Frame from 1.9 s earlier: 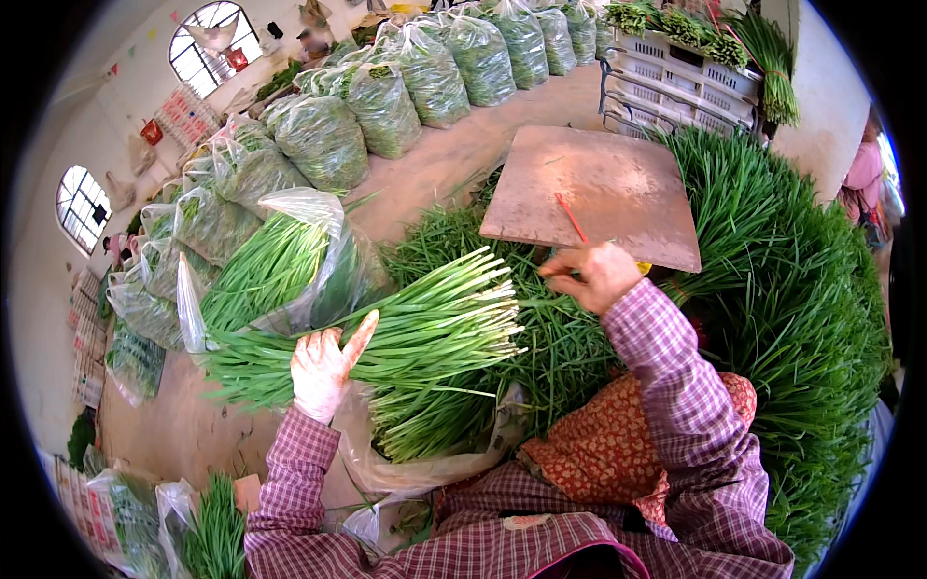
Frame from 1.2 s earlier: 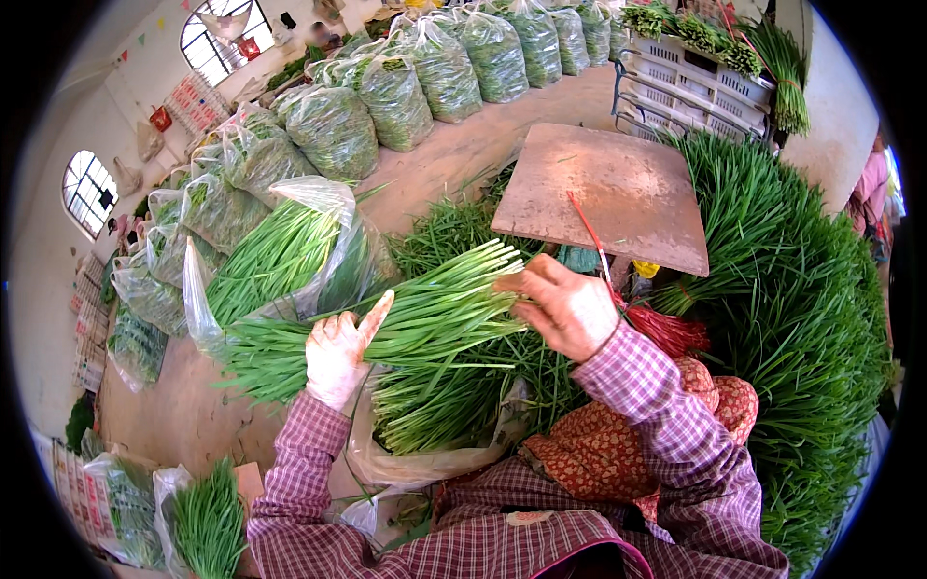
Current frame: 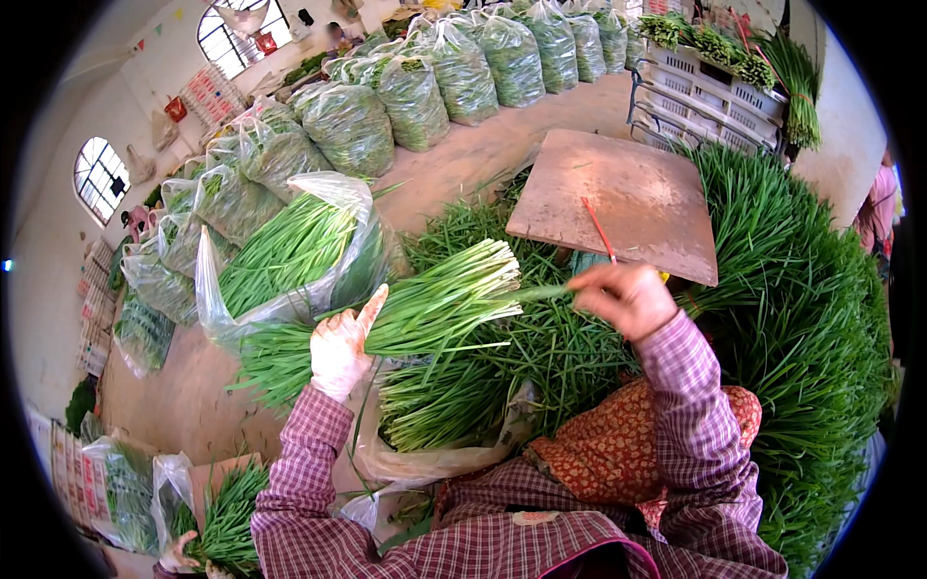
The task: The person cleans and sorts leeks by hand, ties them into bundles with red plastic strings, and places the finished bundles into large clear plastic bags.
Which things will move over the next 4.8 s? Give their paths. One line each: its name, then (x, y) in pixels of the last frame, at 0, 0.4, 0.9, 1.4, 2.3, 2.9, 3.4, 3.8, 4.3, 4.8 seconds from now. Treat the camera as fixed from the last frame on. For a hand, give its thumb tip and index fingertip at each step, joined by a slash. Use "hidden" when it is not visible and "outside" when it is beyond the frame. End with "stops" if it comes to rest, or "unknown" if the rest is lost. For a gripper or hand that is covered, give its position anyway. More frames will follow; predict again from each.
left hand: (361, 339)/(383, 285) (391, 336)/(398, 282) (399, 335)/(407, 279) (396, 338)/(399, 279) (386, 334)/(380, 283) (379, 335)/(389, 284) (368, 341)/(395, 288) (355, 348)/(387, 298) (341, 342)/(366, 288) (356, 337)/(386, 287)
right hand: (580, 294)/(576, 281) (486, 332)/(476, 308) (482, 309)/(486, 294) (493, 289)/(493, 283) (502, 295)/(518, 283) (476, 315)/(497, 293) (504, 298)/(508, 291) (564, 290)/(572, 287) (517, 304)/(526, 295) (491, 306)/(501, 306)

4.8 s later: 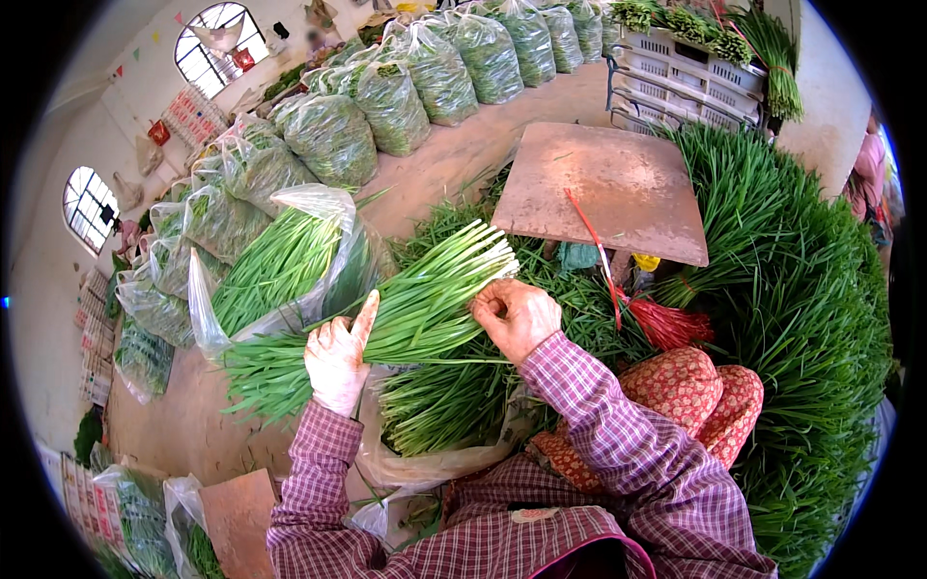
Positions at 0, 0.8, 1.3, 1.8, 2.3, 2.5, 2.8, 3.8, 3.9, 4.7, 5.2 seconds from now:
left hand: (350, 346)/(374, 293) (340, 345)/(371, 295) (343, 350)/(376, 298) (355, 355)/(362, 303) (361, 350)/(353, 299) (360, 351)/(360, 295) (358, 355)/(368, 294) (368, 351)/(362, 297) (371, 350)/(362, 297) (369, 347)/(364, 296) (375, 340)/(363, 299)
right hand: (480, 305)/(490, 303) (496, 296)/(499, 287) (485, 312)/(477, 299) (551, 247)/(554, 240) (516, 289)/(520, 280) (483, 299)/(492, 285) (479, 295)/(487, 294) (490, 287)/(495, 279) (488, 288)/(494, 281) (478, 298)/(495, 283) (467, 313)/(481, 290)

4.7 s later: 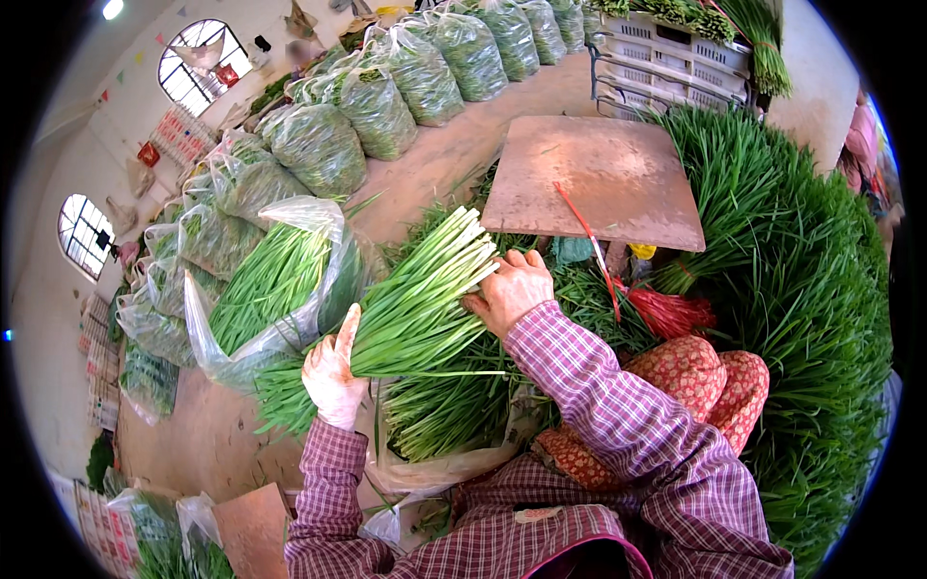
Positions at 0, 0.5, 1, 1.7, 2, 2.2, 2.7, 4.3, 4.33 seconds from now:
bunch of green leeks: (381, 327) (383, 329) (384, 336) (370, 340) (389, 346) (396, 345) (405, 347) (408, 364) (408, 364)
left hand: (366, 357)/(356, 307) (371, 349)/(356, 309) (368, 360)/(358, 319) (375, 396)/(365, 362) (390, 407)/(385, 358) (398, 411)/(397, 365) (403, 416)/(405, 370) (406, 427)/(410, 386) (408, 427)/(411, 386)
right hand: (471, 301)/(487, 284) (461, 317)/(473, 292) (488, 306)/(497, 289) (538, 298)/(542, 294) (530, 302)/(528, 297) (500, 276)/(504, 268) (480, 270)/(488, 249) (462, 330)/(458, 321) (463, 328)/(459, 319)

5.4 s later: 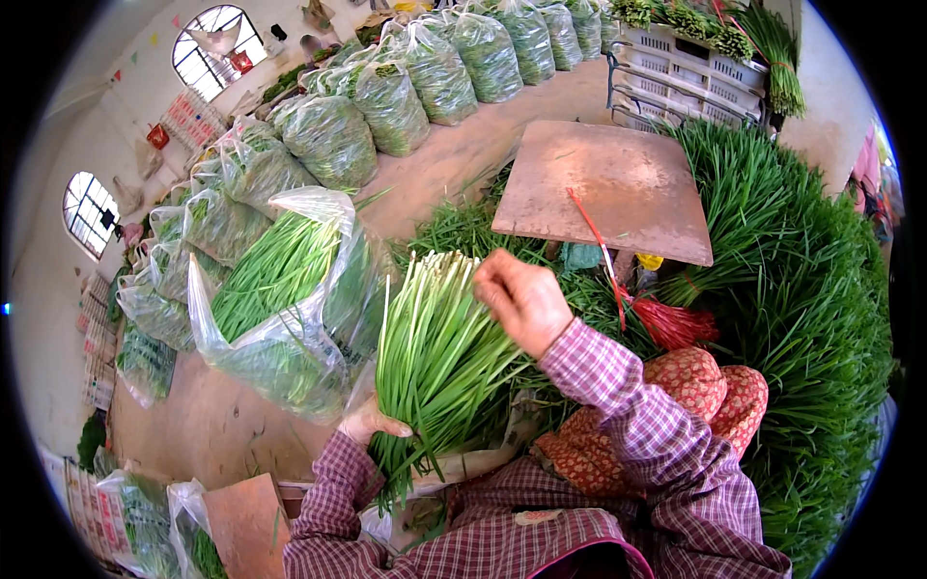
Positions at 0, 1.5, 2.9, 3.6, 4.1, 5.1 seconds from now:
bunch of green leeks: (426, 369) (431, 383) (411, 340) (439, 357) (416, 357) (396, 337)
left hand: (409, 436)/(419, 390) (398, 453)/(416, 409) (408, 400)/(428, 374) (436, 437)/(470, 409) (424, 417)/(446, 401) (416, 379)/(431, 366)
right hand: (481, 284)/(483, 283) (505, 297)/(508, 295) (484, 267)/(500, 263) (487, 238)/(511, 243) (542, 333)/(536, 295) (514, 307)/(494, 280)

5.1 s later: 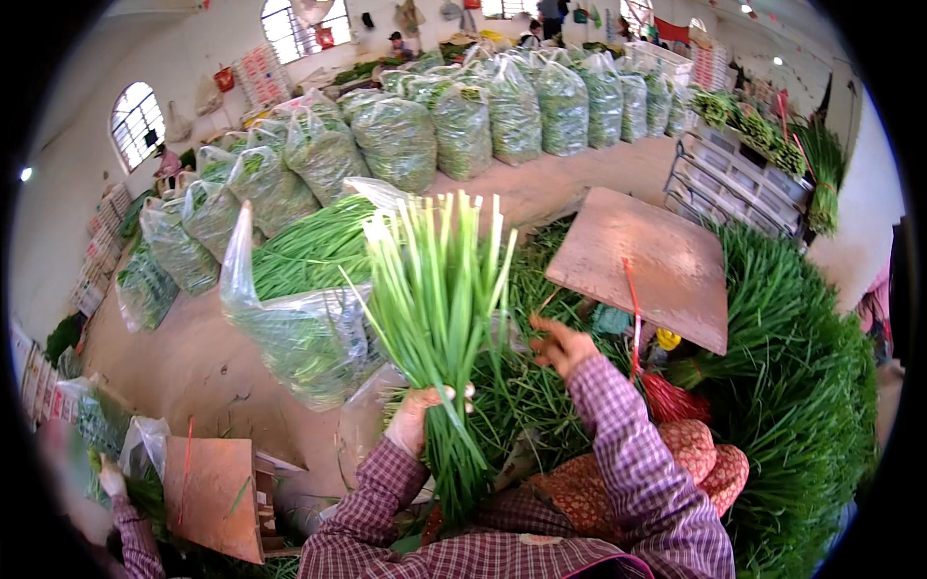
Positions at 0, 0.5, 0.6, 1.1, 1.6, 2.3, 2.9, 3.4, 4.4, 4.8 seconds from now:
bunch of green leeks: (439, 347) (440, 347) (429, 351) (432, 351) (481, 328) (537, 347) (531, 353) (514, 290) (803, 239) (750, 233)
red plastic string: (634, 301) (634, 301) (634, 301) (634, 301) (634, 301) (634, 301) (634, 301) (634, 301) (647, 314) (613, 310)
left hand: (449, 391)/(463, 383) (448, 390)/(462, 378) (440, 390)/(454, 379) (447, 384)/(455, 369) (492, 353)/(459, 326) (336, 393)/(356, 384) (404, 329)/(408, 308) (525, 307)/(498, 256) (635, 286)/(614, 279) (623, 275)/(615, 270)
right hand: (547, 349)/(535, 320) (545, 357)/(544, 355) (534, 358)/(536, 357) (539, 390)/(550, 375) (462, 351)/(498, 299) (538, 357)/(537, 366) (555, 371)/(519, 379) (502, 338)/(524, 244) (778, 259)/(791, 239) (753, 267)/(775, 213)

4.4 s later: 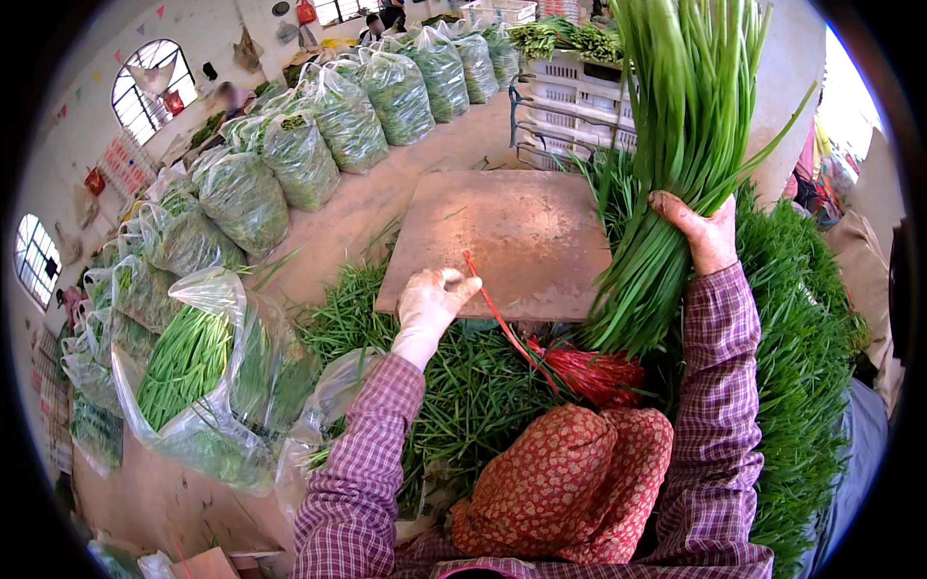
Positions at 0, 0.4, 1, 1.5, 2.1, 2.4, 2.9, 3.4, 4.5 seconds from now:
bunch of green leeks: (688, 159) (604, 177) (541, 235) (550, 209) (529, 249) (536, 269) (530, 263) (537, 263) (485, 278)
red plastic string: (500, 318) (471, 316) (455, 307) (462, 318) (459, 311) stops
left hand: (481, 287)/(458, 284) (480, 265)/(471, 262) (380, 246)/(375, 237) (489, 263)/(473, 243) (471, 326)/(468, 244) (477, 305)/(484, 215) (444, 300)/(429, 224) (475, 319)/(485, 228) (331, 437)/(334, 419)
right hand: (654, 201)/(670, 164) (625, 216)/(633, 137) (554, 258)/(529, 202) (563, 236)/(557, 174) (539, 265)/(505, 219) (536, 298)/(507, 239) (532, 285)/(508, 236) (513, 293)/(490, 240) (418, 423)/(402, 410)

